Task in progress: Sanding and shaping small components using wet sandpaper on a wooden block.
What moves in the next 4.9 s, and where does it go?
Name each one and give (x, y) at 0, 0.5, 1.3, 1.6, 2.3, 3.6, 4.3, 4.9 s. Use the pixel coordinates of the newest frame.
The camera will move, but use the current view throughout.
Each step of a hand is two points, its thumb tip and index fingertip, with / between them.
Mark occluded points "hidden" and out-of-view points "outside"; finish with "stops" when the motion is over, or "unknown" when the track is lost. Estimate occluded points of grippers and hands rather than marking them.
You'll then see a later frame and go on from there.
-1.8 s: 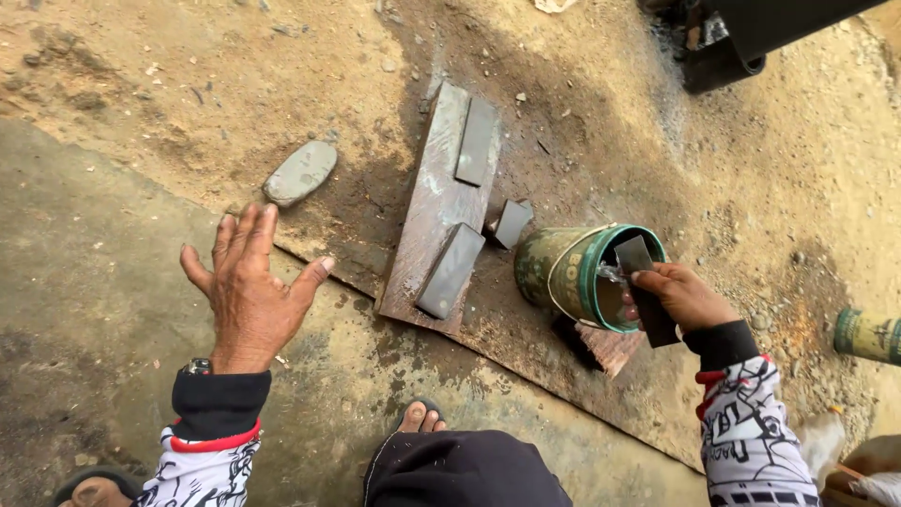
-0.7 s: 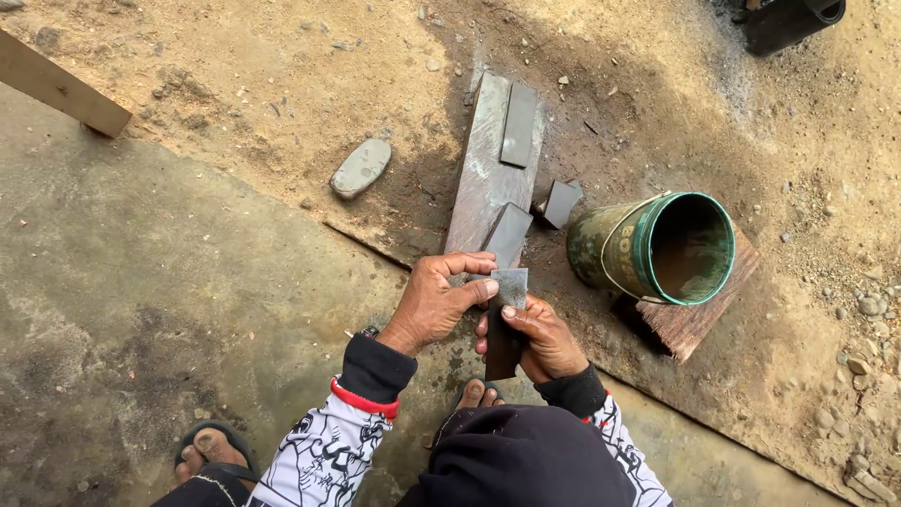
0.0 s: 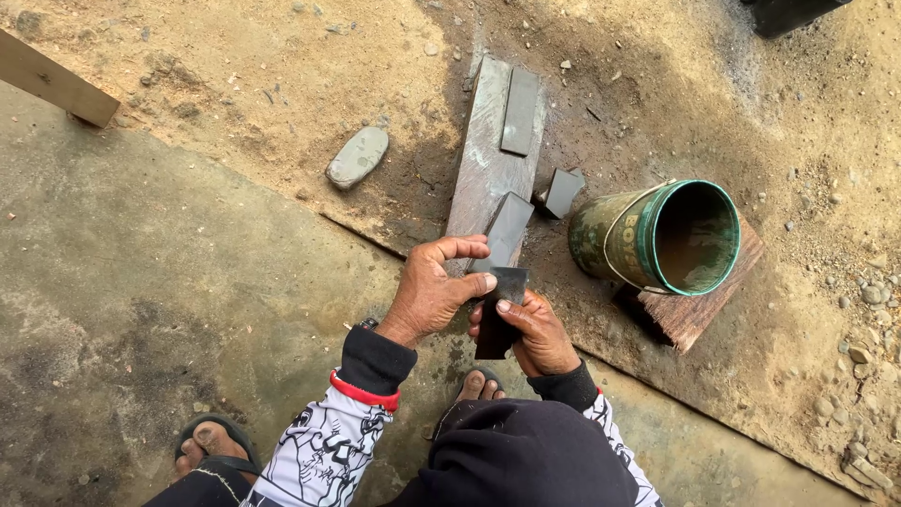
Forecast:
flat dark metal blade: (500, 311) (500, 309) (499, 309) (498, 306) (504, 307) (530, 242) (501, 265) (514, 236)
left hand: (488, 281)/(485, 256) (489, 282)/(491, 271) (462, 243)/(479, 260) (500, 298)/(495, 256) (509, 336)/(512, 309) (472, 270)/(461, 234) (474, 276)/(467, 269) (471, 277)/(466, 275)
right hand: (501, 304)/(487, 295) (502, 302)/(487, 293) (503, 295)/(487, 291) (498, 300)/(482, 297) (525, 322)/(503, 295) (504, 253)/(539, 233) (499, 272)/(514, 245) (508, 238)/(524, 217)

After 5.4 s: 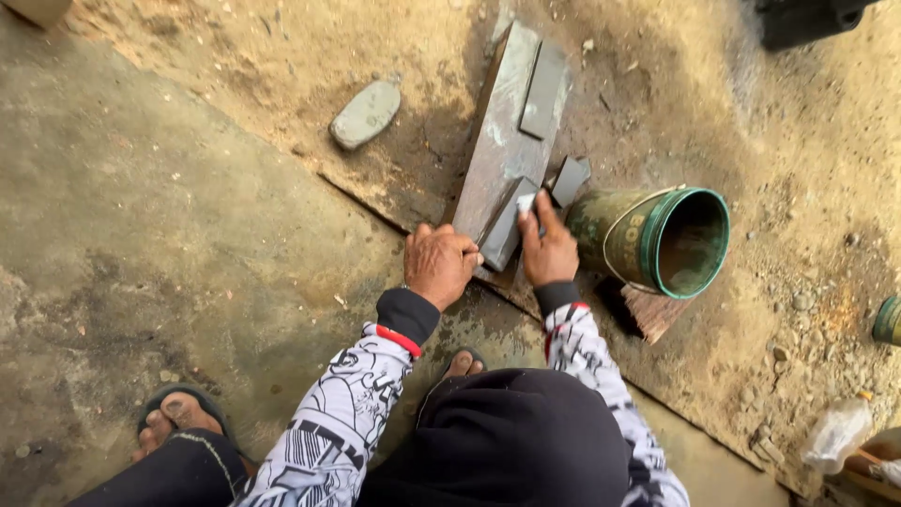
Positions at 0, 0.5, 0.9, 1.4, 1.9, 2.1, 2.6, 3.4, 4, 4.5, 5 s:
flat dark metal blade: (529, 213) (664, 213) (691, 218) (725, 223) (758, 228) (588, 225) (515, 215) (520, 194) (509, 233) (519, 192) (520, 197)
thick gray rectangular whetstone: (507, 224) (507, 224) (516, 221) (514, 214) (511, 209) (510, 205) stops
left hand: (482, 256)/(474, 253) (500, 256)/(481, 223) (518, 260)/(501, 221) (520, 255)/(501, 222) (523, 247)/(500, 227) (523, 243)/(490, 218) (491, 257)/(474, 248) (490, 252)/(475, 251) (487, 247)/(475, 248) (492, 251)/(478, 249) (494, 249)/(478, 249)
right hand: (528, 212)/(545, 193) (638, 206)/(677, 187) (634, 245)/(635, 239) (610, 248)/(611, 244) (745, 223)/(731, 215) (593, 212)/(601, 188) (501, 222)/(520, 207) (509, 203)/(523, 194) (498, 237)/(512, 226) (510, 193)/(522, 190) (512, 201)/(523, 196)

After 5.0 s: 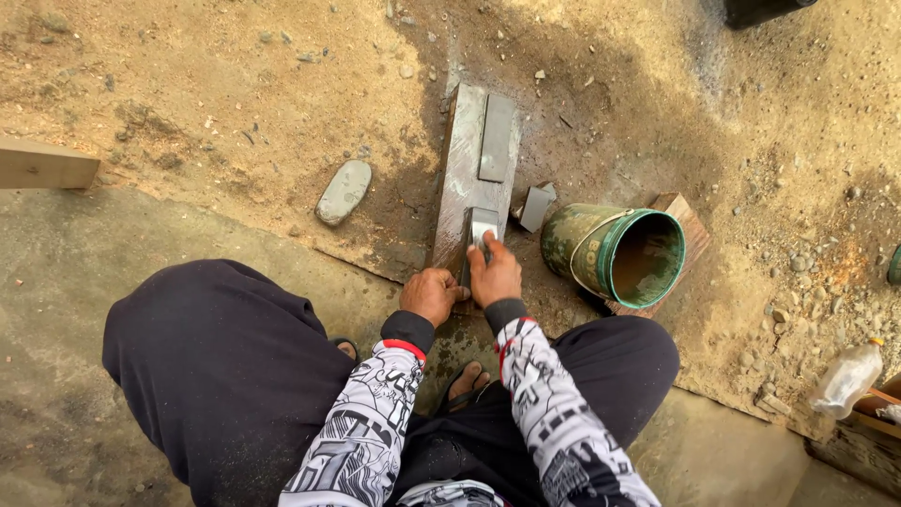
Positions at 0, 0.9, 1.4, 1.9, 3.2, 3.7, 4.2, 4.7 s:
flat dark metal blade: (483, 241) (472, 265) (479, 226) (472, 253) (583, 192) (609, 220) (678, 247) (704, 254)
thick gray rectangular whetstone: (481, 237) (482, 239) (477, 235) (482, 229) (485, 236) (478, 131) stops
oval gray-green stone: (343, 193) (343, 193) (343, 193) (343, 193) (343, 193) (343, 193) (354, 188) (415, 213)
left hand: (466, 289)/(453, 290) (460, 281)/(450, 288) (465, 293)/(451, 296) (458, 288)/(449, 289) (496, 267)/(467, 217) (491, 151)/(461, 117) (375, 214)/(336, 177) (429, 242)/(396, 220)
right hand: (474, 248)/(487, 237) (462, 272)/(477, 256) (469, 231)/(484, 220) (463, 262)/(478, 244) (571, 201)/(584, 179) (607, 217)/(619, 188) (659, 246)/(685, 232) (590, 246)/(595, 243)

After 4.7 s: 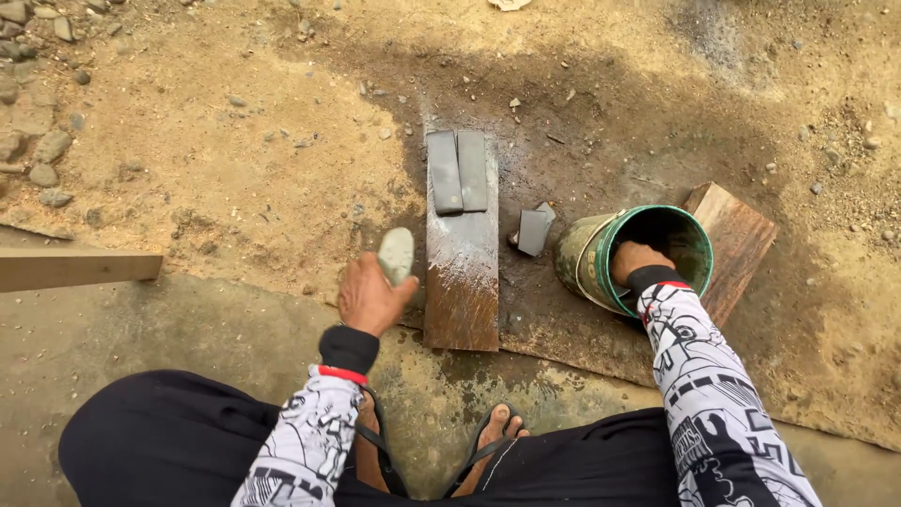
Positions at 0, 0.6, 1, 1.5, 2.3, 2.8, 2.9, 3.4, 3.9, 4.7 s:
flat dark metal blade: (700, 247) (750, 250) (782, 252) (873, 254) (777, 220) (727, 192) (708, 185) (496, 281) (471, 311) (463, 313)
oval gray-green stone: (394, 259) (473, 282) (506, 280) (506, 280) (506, 280) (506, 280) (502, 260) (473, 293) (462, 292) (460, 290)
left hand: (411, 285)/(378, 269) (488, 306)/(453, 275) (669, 278)/(658, 278) (608, 288)/(603, 282) (514, 311)/(496, 251) (507, 238)/(461, 194) (506, 267)/(446, 219) (486, 317)/(450, 288) (463, 324)/(443, 316) (467, 324)/(446, 317)
right hand: (612, 266)/(621, 261) (616, 277)/(625, 271) (763, 263)/(761, 253) (883, 261)/(859, 239) (791, 213)/(773, 195) (729, 199)/(722, 175) (706, 194)/(704, 171) (492, 295)/(511, 266) (461, 320)/(484, 299) (454, 311)/(473, 298)

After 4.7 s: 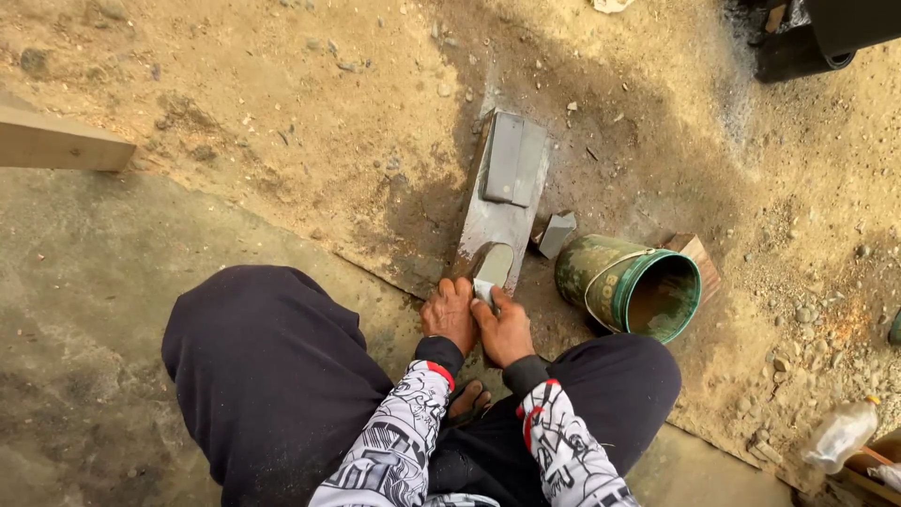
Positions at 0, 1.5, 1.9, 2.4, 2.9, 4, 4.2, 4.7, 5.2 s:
flat dark metal blade: (484, 296) (484, 307) (503, 280) (495, 299) (508, 260) (497, 293) (495, 294) (505, 253) (485, 293)
right hand: (481, 294)/(493, 282) (487, 301)/(503, 288) (492, 292)/(504, 282) (498, 294)/(512, 285) (500, 272)/(513, 268) (491, 299)/(504, 291) (495, 285)/(510, 282) (495, 272)/(507, 267) (480, 301)/(494, 285)

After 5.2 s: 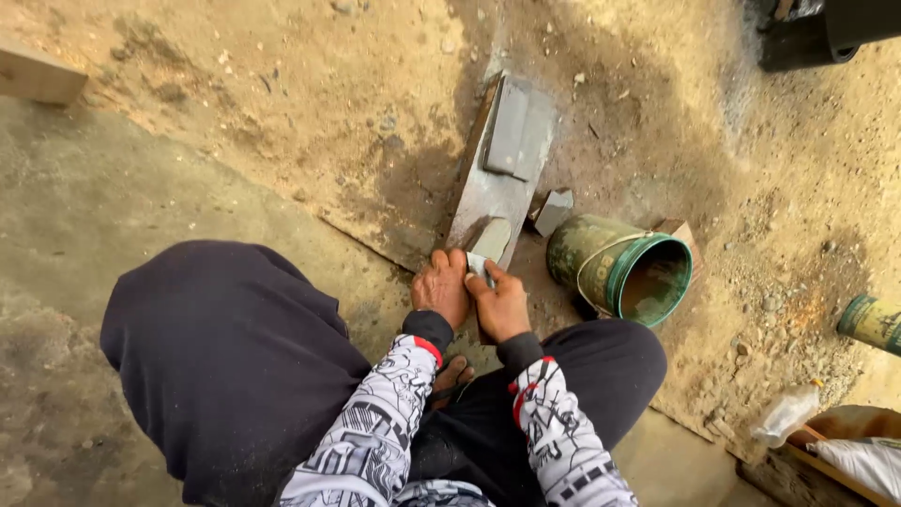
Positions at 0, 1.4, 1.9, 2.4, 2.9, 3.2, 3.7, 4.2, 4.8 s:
flat dark metal blade: (479, 270) (500, 227) (487, 252) (489, 249) (502, 226) (500, 230) (482, 257) (492, 246) (500, 250)
right hand: (474, 278)/(488, 262) (491, 238)/(500, 229) (478, 259)/(491, 246) (490, 246)/(500, 235) (492, 243)/(499, 234) (489, 248)/(498, 236) (478, 268)/(493, 252) (496, 244)/(503, 232) (501, 248)/(511, 240)

